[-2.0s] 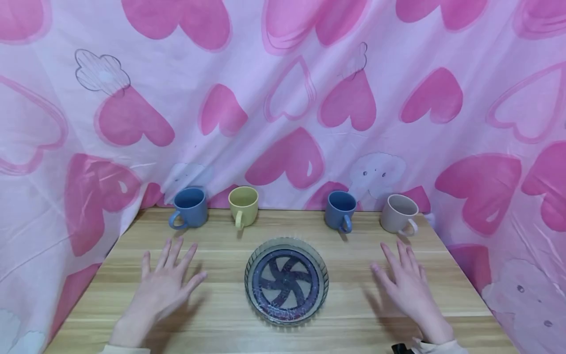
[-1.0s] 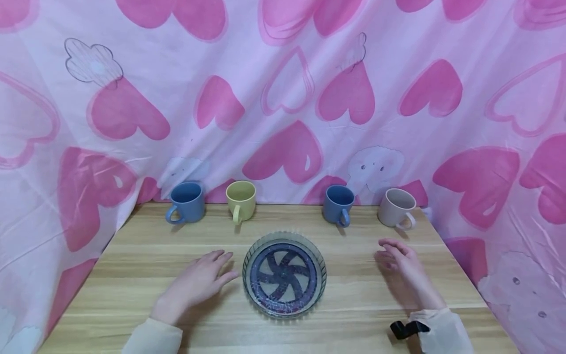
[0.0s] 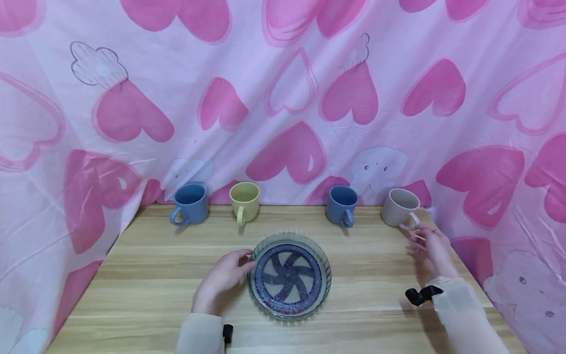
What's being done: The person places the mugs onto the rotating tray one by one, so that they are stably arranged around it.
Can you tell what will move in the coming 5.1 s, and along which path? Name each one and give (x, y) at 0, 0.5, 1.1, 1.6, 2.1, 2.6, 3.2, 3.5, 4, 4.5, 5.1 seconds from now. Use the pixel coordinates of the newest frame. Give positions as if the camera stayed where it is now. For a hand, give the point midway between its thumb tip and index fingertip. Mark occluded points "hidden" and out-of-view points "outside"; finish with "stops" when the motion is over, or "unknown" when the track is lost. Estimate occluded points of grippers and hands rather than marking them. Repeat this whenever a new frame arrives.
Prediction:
pale gray mug: (401, 207) (401, 207) (401, 208) (400, 208) (403, 201) (364, 200) (327, 210) (320, 213) (297, 228) (292, 235) (296, 238)
right hand: (422, 230) (423, 220) (411, 225) (411, 223) (413, 222) (382, 222) (341, 232) (334, 235) (317, 245) (315, 249) (321, 244)

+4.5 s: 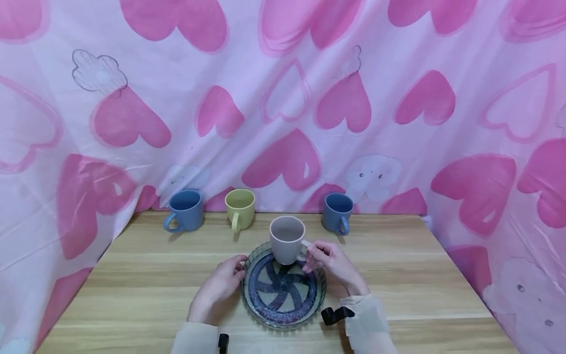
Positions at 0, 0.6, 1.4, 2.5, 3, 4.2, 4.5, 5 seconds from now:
right hand: (309, 255) (316, 250) (317, 244) (353, 222) (349, 225) (346, 228) stops

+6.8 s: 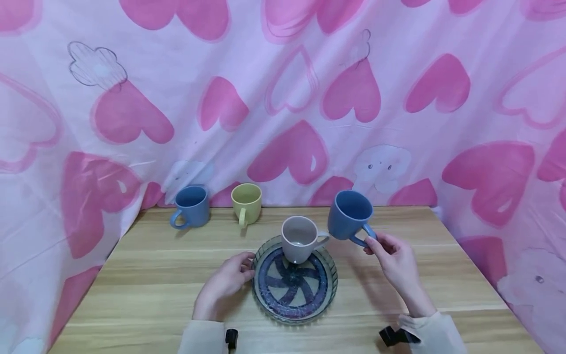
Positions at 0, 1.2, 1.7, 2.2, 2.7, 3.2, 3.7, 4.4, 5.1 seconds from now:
blue mug: (349, 215) (331, 254) (322, 261) stops
right hand: (369, 239) (351, 283) (343, 290) (336, 289) (336, 288) (346, 277) (346, 258) (337, 251) (336, 269)

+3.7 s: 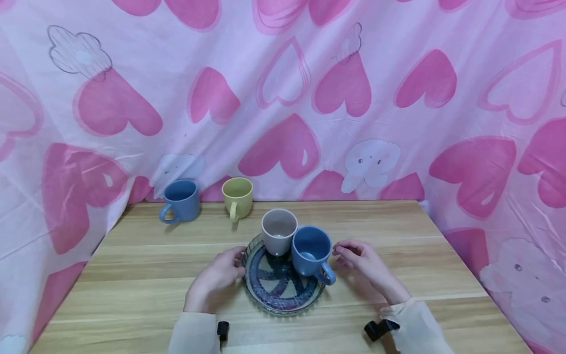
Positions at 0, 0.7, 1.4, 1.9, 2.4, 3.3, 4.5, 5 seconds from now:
yellow mug: (237, 198) (237, 198) (237, 198) (237, 198) (237, 198) (237, 198) (235, 201) (222, 205)
left hand: (246, 261) (247, 261) (247, 260) (247, 259) (240, 242) (233, 211) (227, 210) (208, 220)
right hand: (337, 251) (328, 244) (327, 262) stops

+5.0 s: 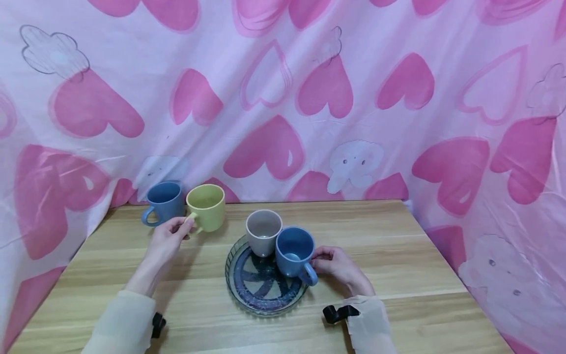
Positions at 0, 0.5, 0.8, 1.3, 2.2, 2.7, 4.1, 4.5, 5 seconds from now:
yellow mug: (205, 207) (211, 238) (222, 244) (244, 257) (271, 279) (278, 282) stops
left hand: (192, 223) (188, 260) (197, 268) (216, 280) (245, 302) (252, 307) (236, 285) (190, 254) (155, 232)

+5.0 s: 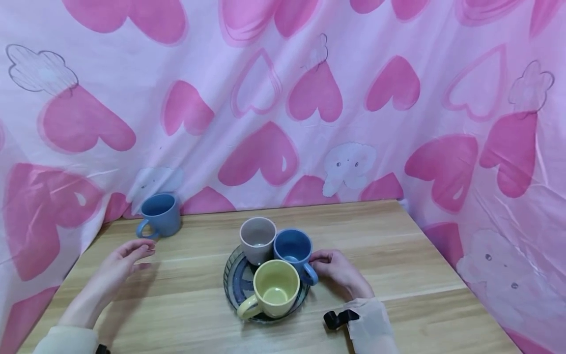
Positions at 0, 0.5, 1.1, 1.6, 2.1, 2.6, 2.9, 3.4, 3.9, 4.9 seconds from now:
blue mug: (161, 215) (161, 215) (161, 215) (159, 214) (159, 215) (155, 216) (155, 213) (176, 224) (203, 245) (233, 268)
left hand: (149, 244) (127, 229) (141, 225) (137, 225) (140, 225) (134, 223) (134, 222) (150, 233) (174, 250) (206, 263)

